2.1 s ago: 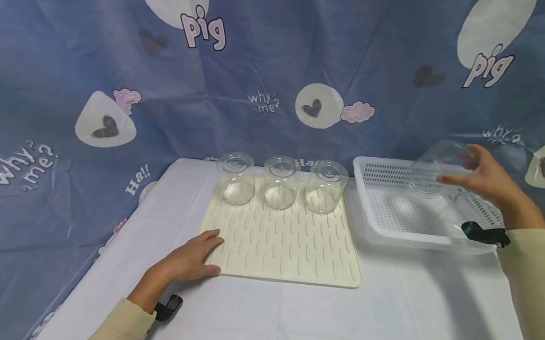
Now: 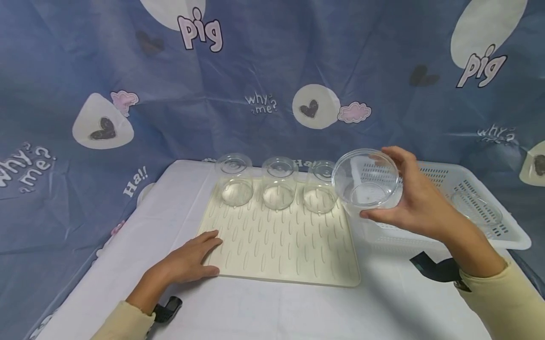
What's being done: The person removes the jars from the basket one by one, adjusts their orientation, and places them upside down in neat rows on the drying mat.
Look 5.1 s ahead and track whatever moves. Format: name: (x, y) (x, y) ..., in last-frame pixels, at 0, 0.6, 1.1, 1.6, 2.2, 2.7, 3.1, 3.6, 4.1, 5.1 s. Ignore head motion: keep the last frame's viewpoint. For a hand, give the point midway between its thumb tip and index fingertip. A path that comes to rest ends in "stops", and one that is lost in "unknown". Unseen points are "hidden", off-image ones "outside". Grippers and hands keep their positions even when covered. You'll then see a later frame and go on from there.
clear plastic jar: (368, 182) (310, 210) (296, 233) (296, 233) (288, 236) (287, 236) (287, 236) (286, 244) (281, 243) (314, 241)
left hand: (216, 257) (216, 257) (217, 258) (234, 227) (275, 227) (275, 230) (264, 232) (252, 234) (248, 232) (196, 244)
right hand: (365, 184) (301, 210) (286, 227) (284, 230) (277, 235) (276, 239) (286, 239) (298, 245) (298, 245) (329, 240)

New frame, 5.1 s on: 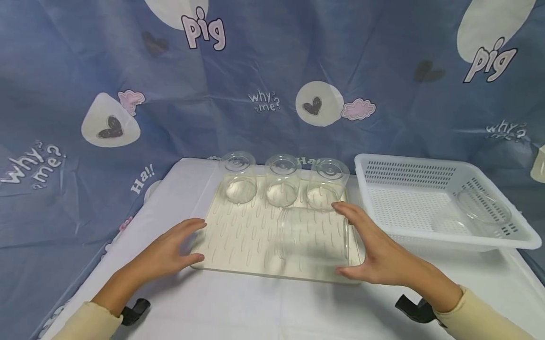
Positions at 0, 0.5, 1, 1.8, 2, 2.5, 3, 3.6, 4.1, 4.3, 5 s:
clear plastic jar: (315, 238) (330, 227) (317, 222) (281, 211) (273, 211) (250, 213) (237, 210) (229, 214) stops
left hand: (200, 240) (204, 250) (203, 255) (203, 258) (203, 258) (204, 258) (203, 259) (204, 259) (202, 256) (202, 254) (203, 252)
right hand: (330, 238) (343, 227) (324, 221) (280, 210) (268, 210) (246, 203) (229, 202) (217, 205) (213, 206) (212, 205) (244, 189)

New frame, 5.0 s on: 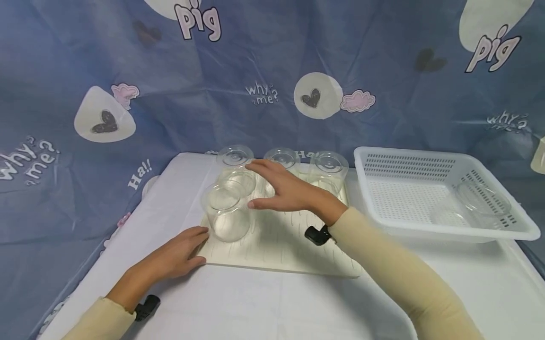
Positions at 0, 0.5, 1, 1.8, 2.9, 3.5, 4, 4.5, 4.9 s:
clear plastic jar: (472, 205) (472, 205) (472, 205) (472, 205) (469, 205) (463, 203) (462, 203) (477, 194) (478, 182)
right hand: (242, 185) (317, 203) (386, 202) (414, 198) (480, 203) (475, 201) (476, 201) (485, 186) (484, 171)

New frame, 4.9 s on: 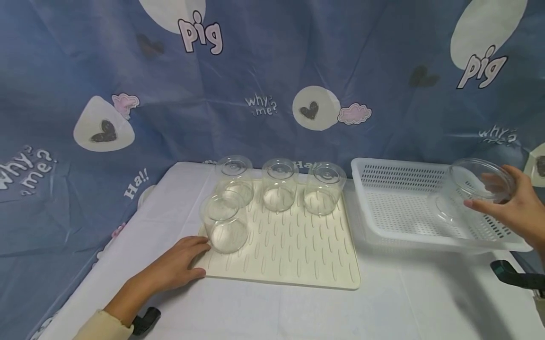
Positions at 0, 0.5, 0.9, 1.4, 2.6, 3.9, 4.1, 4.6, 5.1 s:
clear plastic jar: (473, 192) (456, 185) (433, 179) (402, 179) (321, 204) (291, 227) (288, 236) (287, 238) (293, 243)
left hand: (204, 260) (204, 260) (204, 259) (203, 259) (204, 260) (280, 224) (284, 234) (284, 236) (285, 242)
right hand: (477, 182) (458, 173) (433, 170) (400, 172) (320, 205) (289, 227) (288, 234) (286, 234) (290, 241)

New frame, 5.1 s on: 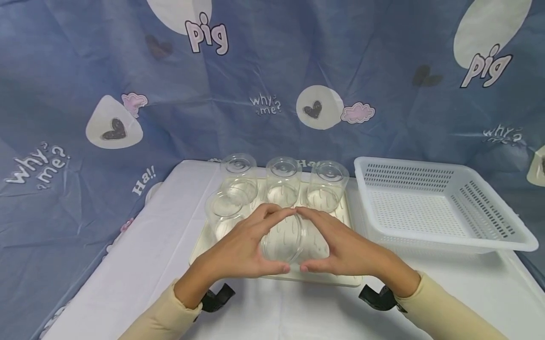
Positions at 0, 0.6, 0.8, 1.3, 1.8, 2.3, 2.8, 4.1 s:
clear plastic jar: (295, 237) (305, 237) (305, 237) (309, 236) (320, 230) (328, 221) (335, 214) (330, 224)
left hand: (287, 238) (269, 227) (269, 226) (270, 232) (228, 240) (197, 243) (205, 246) (209, 254)
right hand: (292, 236) (320, 240) (322, 240) (325, 238) (336, 232) (344, 220) (345, 212) (327, 213)

